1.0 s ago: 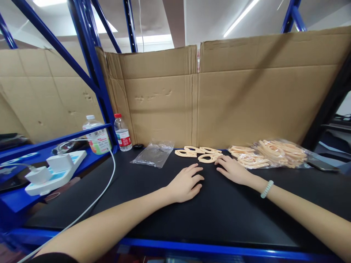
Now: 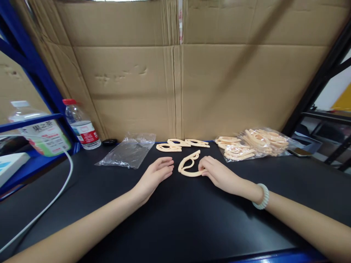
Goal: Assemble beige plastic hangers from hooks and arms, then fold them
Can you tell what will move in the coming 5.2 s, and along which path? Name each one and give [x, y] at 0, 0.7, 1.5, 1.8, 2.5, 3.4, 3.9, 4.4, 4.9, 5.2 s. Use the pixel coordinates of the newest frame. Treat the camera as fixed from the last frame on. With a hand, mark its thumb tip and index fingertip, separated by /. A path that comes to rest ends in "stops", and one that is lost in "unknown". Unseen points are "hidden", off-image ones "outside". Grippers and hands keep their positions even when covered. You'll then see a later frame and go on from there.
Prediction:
beige folding hanger body: [190, 164] [191, 162] [190, 168] [173, 162] [198, 184] [181, 207] [174, 193] [173, 182] [175, 191] [178, 180]
small beige hanger end piece: hidden hidden hidden hidden [218, 165] [216, 183] [216, 150] [210, 158] [206, 155] [206, 155]
left hand: [174, 167]/[174, 160] [137, 131]/[141, 132] [189, 176]/[188, 171] [174, 160]/[173, 161] [198, 199]/[191, 191] [193, 184]/[192, 195] [193, 174]/[195, 181] [178, 158]/[183, 158] [187, 165]/[191, 165] [180, 169]/[182, 166]
right hand: [204, 170]/[202, 175] [205, 170]/[199, 173] [201, 179]/[193, 181] [203, 166]/[196, 165] [202, 169]/[208, 165] [204, 179]/[196, 188] [212, 153]/[208, 157] [216, 158]/[209, 154] [181, 228]/[182, 204] [188, 204]/[190, 196]

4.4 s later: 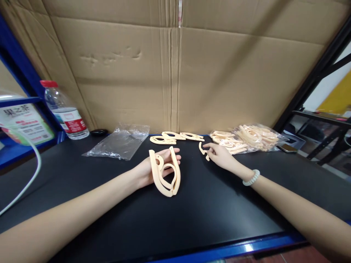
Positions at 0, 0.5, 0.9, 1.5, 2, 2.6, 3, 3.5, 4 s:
beige folding hanger body: [165, 174] [167, 183] [171, 172] [173, 167] [167, 166] [170, 168] [165, 164] stops
curved beige hanger arm: hidden hidden hidden hidden [191, 152] [198, 153] [198, 150] [193, 147] [195, 148]
left hand: [172, 151]/[177, 150] [181, 157]/[185, 158] [173, 161]/[176, 158] [178, 161]/[176, 169] [172, 157]/[172, 166] [173, 158]/[173, 167] [170, 155]/[170, 164] stops
right hand: [210, 152]/[203, 147] [172, 219]/[173, 195] [179, 196]/[182, 188] [184, 182]/[178, 174] [187, 173]/[187, 178] [190, 174]/[189, 182] [199, 162]/[189, 164] [198, 159]/[190, 160] [208, 153]/[204, 156]

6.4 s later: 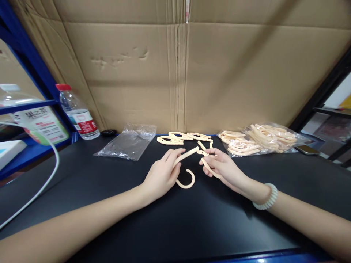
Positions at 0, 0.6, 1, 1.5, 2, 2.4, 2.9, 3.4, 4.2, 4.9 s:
beige folding hanger body: [180, 161] [179, 180] [176, 183] [174, 183] [170, 178] [174, 181] [175, 178] [182, 171] [174, 168] [179, 154]
small beige hanger end piece: [210, 168] [210, 188] [209, 192] [207, 195] [221, 140] [214, 146] stops
beige hanger hook: hidden hidden hidden hidden hidden hidden [188, 172] [203, 164] [201, 166] [196, 153]
left hand: [178, 163]/[185, 152] [180, 170]/[185, 170] [181, 173]/[184, 175] [186, 164]/[186, 175] [182, 156]/[182, 163] [180, 152]/[176, 160] [178, 151]/[174, 158] [178, 158]/[171, 142] [189, 183]/[190, 189] [186, 171]/[187, 174]
right hand: [202, 155]/[205, 153] [193, 168]/[194, 178] [191, 175]/[196, 183] [192, 178]/[202, 191] [223, 140]/[217, 141] [215, 152]/[209, 154] [204, 175]/[192, 169] [194, 189]/[198, 187] [193, 194]/[195, 190] [197, 165]/[194, 165]

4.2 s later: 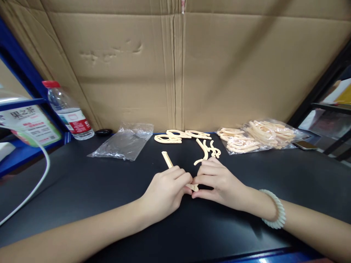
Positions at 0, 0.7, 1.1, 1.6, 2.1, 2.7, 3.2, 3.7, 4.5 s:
beige folding hanger body: [172, 168] [177, 154] [179, 153] [182, 149] [181, 147] [182, 151] stops
beige hanger hook: [200, 165] [194, 152] [190, 150] [191, 146] stops
left hand: [188, 183]/[189, 189] [184, 171]/[186, 173] [187, 181]/[192, 171] [188, 181]/[190, 161] [187, 179]/[190, 161] [185, 178]/[188, 170] [185, 178]/[189, 170] [185, 178]/[189, 171] [170, 156]/[176, 147]
right hand: [192, 195]/[194, 190] [195, 164]/[192, 164] [197, 165]/[190, 163] [197, 164]/[188, 158] [198, 164]/[189, 157] [198, 174]/[188, 174] [210, 158]/[199, 154] [214, 155]/[211, 155] [208, 161]/[207, 166]

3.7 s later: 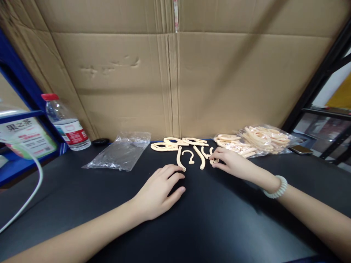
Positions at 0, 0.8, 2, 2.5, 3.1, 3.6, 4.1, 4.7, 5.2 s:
beige folding hanger body: [164, 147] [164, 147] [167, 150] [151, 134] [163, 168] [173, 175] [175, 197] [167, 219] [166, 219]
small beige hanger end piece: hidden hidden hidden hidden hidden [214, 153] [211, 161] [210, 175] [206, 174]
left hand: [183, 188]/[186, 180] [167, 165]/[173, 155] [160, 149]/[166, 147] [148, 133]/[147, 122] [165, 162]/[161, 159] [177, 170]/[178, 179] [184, 176]/[192, 190] [194, 191]/[190, 196] [194, 195]/[188, 207]
right hand: [212, 163]/[209, 163] [206, 170]/[205, 174] [204, 177]/[203, 181] [208, 164]/[202, 164] [198, 178]/[196, 183] [205, 164]/[211, 164] [199, 178]/[208, 172] [193, 188]/[192, 187] [192, 191]/[195, 196]

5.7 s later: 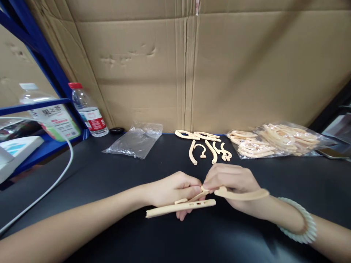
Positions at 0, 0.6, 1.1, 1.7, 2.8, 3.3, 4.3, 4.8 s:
beige folding hanger body: [180, 207] [183, 183] [183, 184] [187, 182] [184, 170] [185, 171] [182, 168] [183, 168]
small beige hanger end piece: [239, 194] [225, 143] [226, 148] [229, 152] stops
curved beige hanger arm: hidden hidden hidden hidden [227, 171] [232, 167] [212, 150] [210, 147]
left hand: [210, 188]/[198, 207] [193, 164]/[196, 159] [187, 156]/[195, 158] [198, 166]/[200, 161] [190, 159]/[188, 165] [191, 160]/[190, 169] [185, 156]/[184, 164] [187, 156]/[185, 164]
right hand: [211, 185]/[205, 194] [229, 148]/[222, 137] [227, 150]/[219, 141] [197, 203]/[201, 200] [205, 183]/[206, 185] [208, 181]/[208, 187] [218, 158]/[211, 160] [209, 161]/[202, 157]

